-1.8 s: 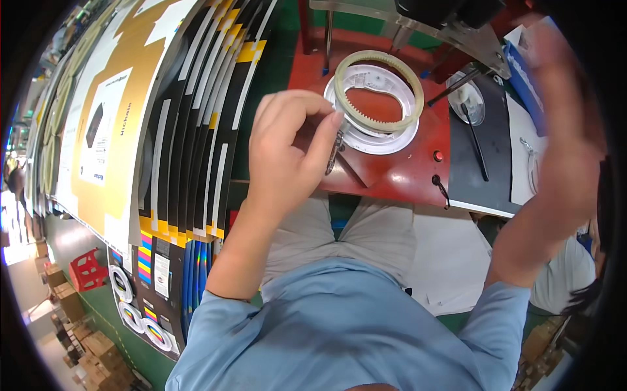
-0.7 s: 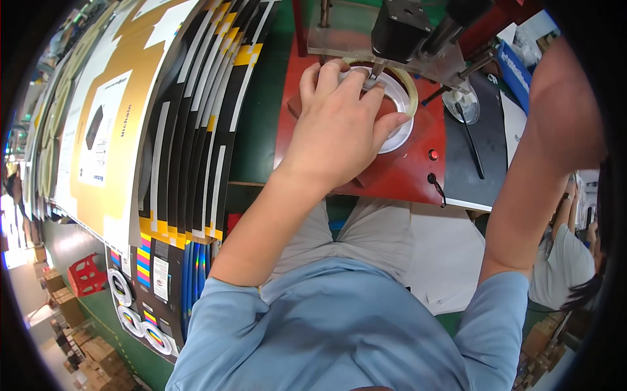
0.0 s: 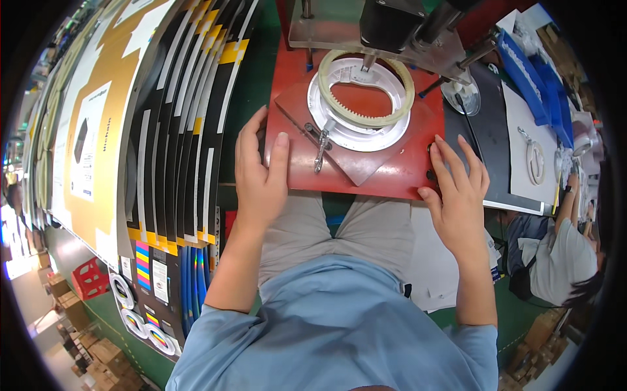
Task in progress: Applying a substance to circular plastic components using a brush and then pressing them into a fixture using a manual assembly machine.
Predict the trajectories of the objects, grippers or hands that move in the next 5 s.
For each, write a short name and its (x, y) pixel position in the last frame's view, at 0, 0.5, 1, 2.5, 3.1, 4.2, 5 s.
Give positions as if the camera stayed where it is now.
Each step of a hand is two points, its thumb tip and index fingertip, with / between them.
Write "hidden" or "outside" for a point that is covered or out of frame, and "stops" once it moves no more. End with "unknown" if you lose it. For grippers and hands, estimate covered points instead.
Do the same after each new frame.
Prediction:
translucent toothed ring with metal clasp: (365, 87) (365, 87) (365, 88) (366, 89) (359, 103) stops
left hand: (284, 138)/(267, 114) (309, 138)/(306, 117) (353, 138)/(357, 128) (324, 155)/(336, 130) (319, 142)/(318, 121) (326, 98)/(329, 84) (324, 84)/(308, 67)
right hand: (426, 187)/(435, 151) (426, 144)/(425, 119) (399, 126)/(391, 112) (395, 134)/(381, 117) (374, 144)/(364, 128) (374, 104)/(384, 70) unknown

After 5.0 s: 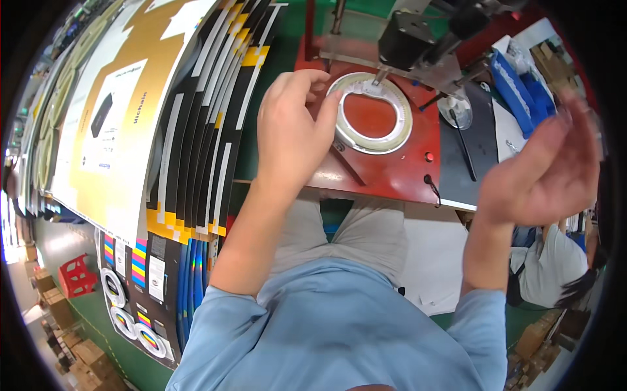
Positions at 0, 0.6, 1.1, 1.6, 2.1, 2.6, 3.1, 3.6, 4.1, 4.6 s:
translucent toothed ring with metal clasp: (369, 112) (359, 117) (395, 162) (478, 188) (500, 147) (502, 149) (503, 152) stops
white circular plastic housing: (369, 114) (359, 117) (394, 161) (474, 186) (500, 147) (501, 149) (503, 152) stops
white circular plastic housing: (113, 287) (113, 287) (113, 287) (113, 287) (113, 287) (113, 287) (115, 275) (256, 306) (368, 111) (369, 113)
press head with black motor and clear plate: (402, 47) hidden hidden (431, 16) stops
left hand: (336, 94)/(323, 78) (342, 110)/(328, 112) (358, 178)/(357, 162) (463, 222)/(456, 175) (408, 258)/(415, 236) (164, 261)/(168, 260) (124, 275)/(114, 270) (238, 330)/(239, 302) (351, 145)/(362, 137) (99, 93)/(104, 67)

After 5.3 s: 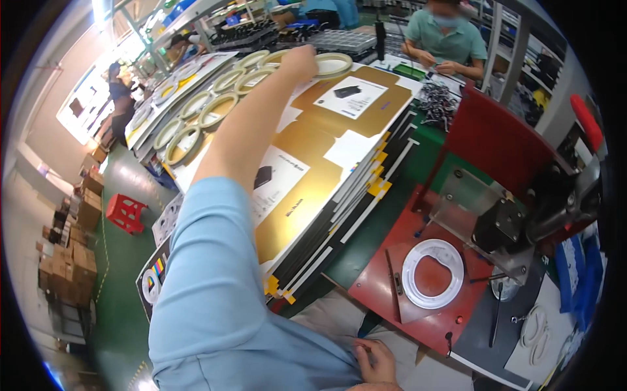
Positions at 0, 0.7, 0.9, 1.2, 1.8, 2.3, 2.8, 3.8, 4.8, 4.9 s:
translucent toothed ring with metal clasp: (328, 65) (363, 258) (337, 362) (353, 371) (372, 374) (366, 371) (364, 365) (427, 345) (410, 348) (407, 354)
black long-handled brush: (496, 317) (496, 317) (496, 317) (496, 317) (496, 317) (496, 317) (495, 297) (523, 298) (451, 338) (448, 354)
left hand: (310, 64)/(311, 60) (331, 213)/(339, 197) (305, 347)/(318, 340) (313, 364)/(327, 351) (333, 358)/(342, 344) (325, 350)/(335, 335) (330, 353)/(342, 342) (390, 310)/(410, 304) (377, 311)/(398, 304) (382, 324)/(398, 318)
right hand: (358, 351)/(357, 343) (387, 360)/(387, 318) outside/(356, 371) (387, 381)/(378, 360) (382, 379)/(390, 372) (382, 374)/(389, 363) (492, 311)/(499, 310) (522, 327)/(522, 319) (474, 370)/(478, 353) (471, 378)/(475, 361)

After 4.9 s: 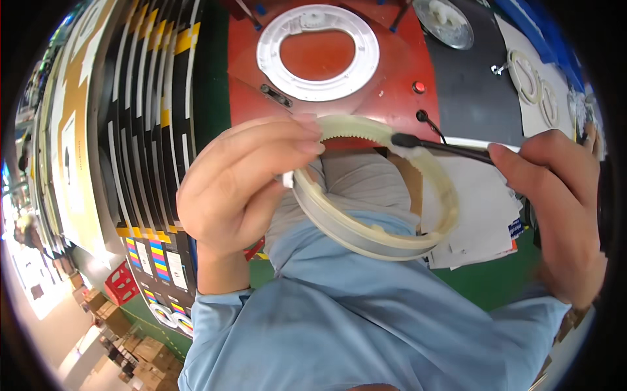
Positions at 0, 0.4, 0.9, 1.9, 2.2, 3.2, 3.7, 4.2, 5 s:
translucent toothed ring with metal clasp: (372, 187) (396, 212) (355, 119) (334, 50) (327, 29) (360, 24) (321, 39) (320, 32) (320, 32)
black long-handled brush: (446, 149) (470, 230) (476, 54) (475, 73) stops
left hand: (294, 166)/(301, 141) (351, 214)/(370, 210) (284, 151)/(274, 108) (299, 57)/(270, 59) (291, 66)/(277, 68) (387, 53)/(359, 28) (344, 64)/(320, 37) (304, 78)/(288, 48) (251, 108)/(231, 89)
right hand: (514, 175)/(502, 142) (517, 220)/(521, 196) (491, 87)/(489, 77) (314, 99)/(323, 75) (345, 73)/(345, 53) unknown

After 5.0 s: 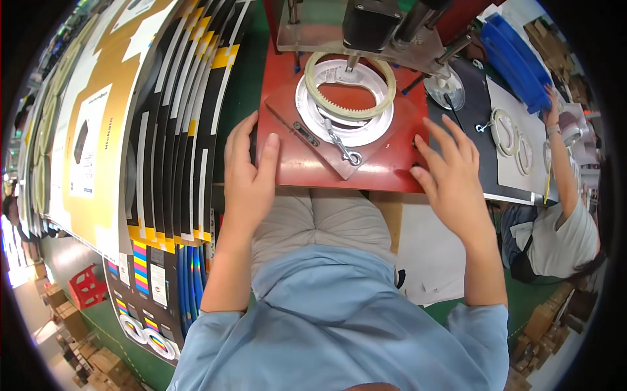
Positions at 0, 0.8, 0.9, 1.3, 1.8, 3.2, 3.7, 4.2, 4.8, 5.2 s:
translucent toothed ring with metal clasp: (350, 82) (351, 82) (350, 83) (349, 83) (350, 82) (352, 99) (353, 100) (354, 101) (331, 101) (323, 98)
press head with black motor and clear plate: (367, 29) (367, 29) (367, 29) (367, 29) (367, 29) (367, 29) (367, 29) (367, 29) (367, 29) outside
left hand: (273, 138)/(255, 115) (347, 126)/(349, 118) (343, 128)/(344, 120) (323, 133)/(324, 126) (320, 140)/(320, 134) (324, 103)/(311, 84) (315, 96)/(319, 78) (314, 93)/(319, 78) (308, 91)/(294, 75) (310, 93)/(299, 93)
right hand: (420, 170)/(426, 140) (382, 119)/(372, 105) (382, 121)/(371, 108) (369, 124)/(358, 109) (369, 123)/(360, 107) (351, 140)/(341, 123) (356, 136)/(348, 111) (350, 94)/(368, 63) unknown

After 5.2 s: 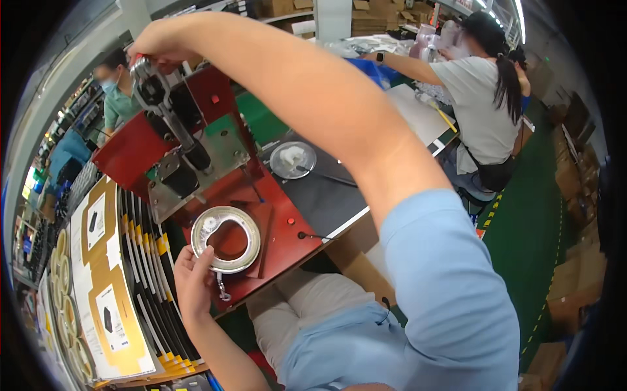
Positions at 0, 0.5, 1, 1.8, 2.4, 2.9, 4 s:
white circular plastic housing: (225, 239) (281, 245) (409, 159) hidden hidden hidden (405, 146)
translucent toothed ring with metal clasp: (225, 239) (281, 245) (409, 159) hidden hidden hidden (405, 146)
white circular plastic housing: outside outside outside outside outside outside (212, 248)
press lever with red handle: (157, 61) (149, 60) (140, 60) stops
left hand: (207, 246)/(205, 248) (272, 275)/(262, 262) (338, 281)/(334, 270) (296, 317)/(290, 311) outside outside (257, 258)/(253, 242)
right hand: (127, 59)/(129, 74) (315, 246)/(300, 239) (426, 156)/(418, 166) (407, 134)/(411, 131) (276, 327)/(277, 327) (273, 323)/(274, 321) (253, 246)/(248, 243)

